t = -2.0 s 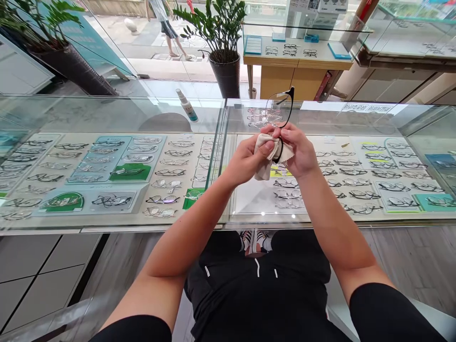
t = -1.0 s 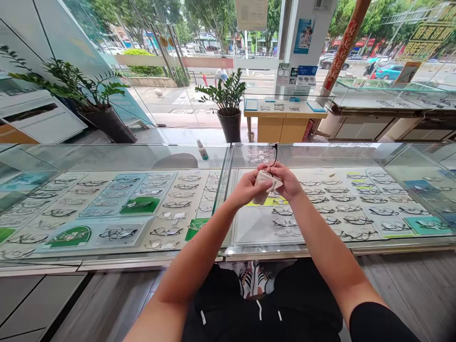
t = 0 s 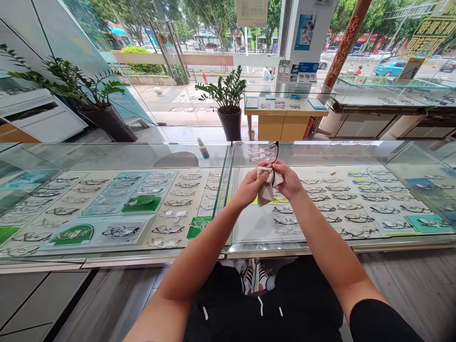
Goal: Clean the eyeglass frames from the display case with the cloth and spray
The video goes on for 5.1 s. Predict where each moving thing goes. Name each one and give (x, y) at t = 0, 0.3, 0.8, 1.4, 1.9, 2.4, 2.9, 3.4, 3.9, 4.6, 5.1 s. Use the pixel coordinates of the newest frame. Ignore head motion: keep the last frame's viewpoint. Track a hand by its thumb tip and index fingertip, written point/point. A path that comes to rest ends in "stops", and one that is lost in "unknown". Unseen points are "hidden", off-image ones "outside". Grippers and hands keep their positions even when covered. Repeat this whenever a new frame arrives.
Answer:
black-framed eyeglasses: (274, 168) (273, 167) (273, 168) (274, 165) (274, 159) (270, 173) (271, 174) (269, 172) (259, 157) stops
beige cleaning cloth: (266, 185) (267, 182) (266, 184) (264, 181) (231, 163) (246, 170) (247, 171) (245, 171) (234, 165) stops
left hand: (269, 173)/(273, 173) (274, 180)/(273, 176) (269, 175)/(274, 170) (260, 164)/(264, 166) (238, 155)/(236, 167) (261, 175)/(259, 155) (269, 181)/(260, 160) (267, 176)/(256, 161) (255, 162)/(239, 155) (257, 163)/(239, 151) (257, 163)/(240, 151)
right hand: (272, 165)/(271, 168) (272, 164)/(271, 169) (272, 163)/(270, 166) (277, 160)/(276, 160) (281, 163)/(279, 168) (278, 170)/(278, 178) (274, 172)/(276, 180) (279, 160)/(276, 170) (270, 163)/(280, 152) (269, 165)/(281, 148) (269, 164)/(281, 147)

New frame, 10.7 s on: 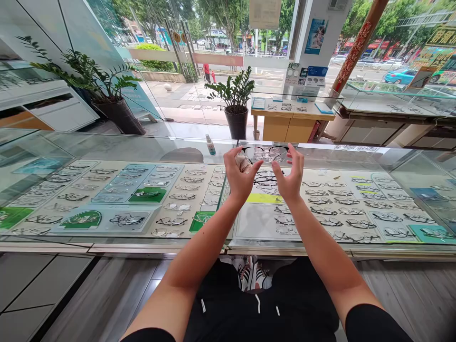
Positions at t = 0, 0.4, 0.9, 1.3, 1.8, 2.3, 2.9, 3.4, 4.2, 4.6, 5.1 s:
black-framed eyeglasses: (266, 153) (267, 153) (267, 154) (268, 155) (269, 156) (271, 159) (272, 166) (271, 165) (270, 163) (268, 162) (268, 158)
beige cleaning cloth: (242, 162) (243, 162) (244, 163) (245, 162) (245, 162) (247, 160) (252, 163) (250, 163) (248, 167) (248, 173) (250, 171)
left hand: (261, 160)/(243, 148) (261, 160)/(245, 149) (262, 162)/(246, 148) (263, 162)/(247, 147) (263, 162)/(248, 148) (264, 162)/(253, 151) (272, 171)/(263, 155) (268, 166)/(258, 157) (261, 161)/(260, 158) (262, 162)/(261, 159) (268, 165)/(263, 169)
right hand: (274, 162)/(287, 143) (277, 161)/(290, 144) (292, 153)/(285, 150) (291, 154)/(285, 153) (291, 155)/(286, 154) (291, 156)/(283, 157) (275, 167)/(277, 170) (275, 168)/(278, 170) (275, 167)/(276, 169) (269, 170)/(272, 171) (270, 166)/(271, 168)

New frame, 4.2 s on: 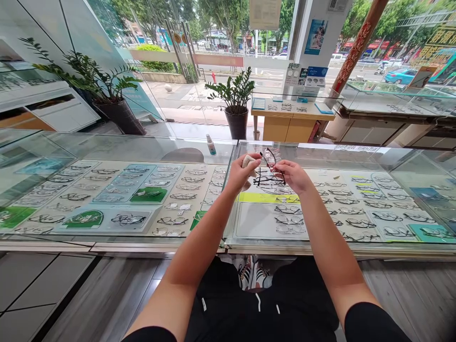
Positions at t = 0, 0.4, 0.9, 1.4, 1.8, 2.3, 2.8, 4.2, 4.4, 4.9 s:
black-framed eyeglasses: (270, 162) (268, 162) (268, 158) (263, 159) (264, 159) (257, 150) (268, 162) stops
beige cleaning cloth: (248, 166) (248, 173) (250, 170) (250, 171) (250, 165) (242, 156) hidden (258, 145) (248, 167) (237, 177)
thin metal-framed eyeglasses: hidden hidden hidden hidden (272, 160) (272, 160) hidden (272, 148) (261, 156) (248, 168)
left hand: (261, 161)/(260, 158) (262, 162)/(261, 159) (268, 165)/(263, 169) (269, 166)/(263, 170) (263, 164)/(260, 168) (256, 152)/(253, 155) (265, 165)/(264, 162) (269, 150)/(263, 152) (260, 158)/(253, 162) (246, 166)/(240, 169)
right hand: (275, 166)/(276, 168) (269, 170)/(272, 171) (270, 165)/(271, 168) (266, 171)/(263, 168) (299, 147)/(310, 157) (307, 150)/(314, 162) (305, 151)/(313, 161) (312, 147)/(313, 161) (313, 147)/(313, 162) (320, 146)/(315, 161)

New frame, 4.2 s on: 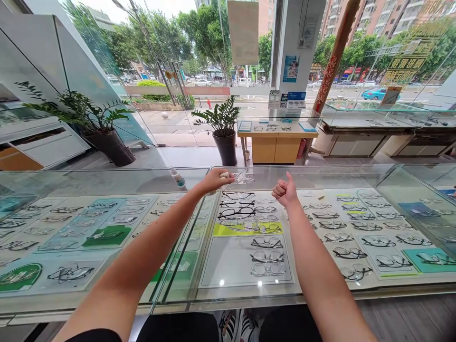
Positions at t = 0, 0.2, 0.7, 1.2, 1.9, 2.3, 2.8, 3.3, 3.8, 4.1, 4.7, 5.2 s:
beige cleaning cloth: (225, 176) (210, 204) (197, 216) (196, 224) (199, 227) (199, 222) (196, 222) stops
thin metal-framed eyeglasses: (239, 180) (223, 191) (207, 206) (208, 208) (211, 217) (212, 210) (209, 209) (209, 209) (210, 209) (211, 209) (210, 210) (208, 207)
left hand: (236, 181)/(232, 183) (222, 193)/(218, 196) (206, 203)/(204, 206) (206, 209)/(207, 210) (210, 211)/(211, 211) (211, 210)/(211, 211) (209, 209)/(209, 210) (209, 209)/(210, 211) (211, 209)/(211, 211) (211, 210)/(210, 212) (210, 211)/(209, 212) (208, 206)/(208, 208)
right hand: (286, 173)/(288, 188) (287, 173)/(288, 188) (292, 172)/(289, 188) (259, 189)/(265, 207) (237, 195)/(248, 212) (230, 202)/(238, 214) (235, 206)/(240, 203) (235, 205)/(241, 203) (233, 204)/(237, 207) (232, 203)/(235, 207) (219, 208)/(224, 210) (222, 204)/(226, 208)

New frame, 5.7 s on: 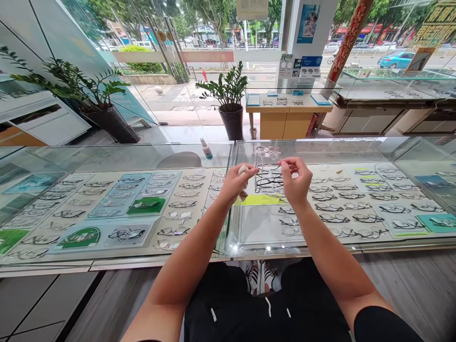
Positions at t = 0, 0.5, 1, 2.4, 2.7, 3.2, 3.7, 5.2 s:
beige cleaning cloth: (242, 180) (246, 179) (245, 178) (247, 183) (242, 181) (229, 180) (230, 182) hidden
thin metal-framed eyeglasses: (259, 169) (262, 171) (261, 170) (260, 171) (265, 171) (266, 171) (266, 170) (260, 178)
small spray bottle: (207, 149) (207, 149) (207, 149) (207, 149) (207, 149) (207, 149) (206, 150) (245, 170)
left hand: (260, 169)/(256, 173) (264, 174)/(259, 178) (261, 170)/(257, 173) (263, 174)/(258, 178) (247, 169)/(248, 165) (232, 165)/(229, 163) (214, 153)/(197, 150) (248, 161)/(249, 175)
right hand: (283, 163)/(280, 165) (273, 167)/(275, 164) (273, 171)/(271, 167) (260, 178)/(258, 177) (264, 173)/(262, 175) (265, 174)/(263, 175) (264, 170)/(262, 173) (260, 175)/(259, 183)

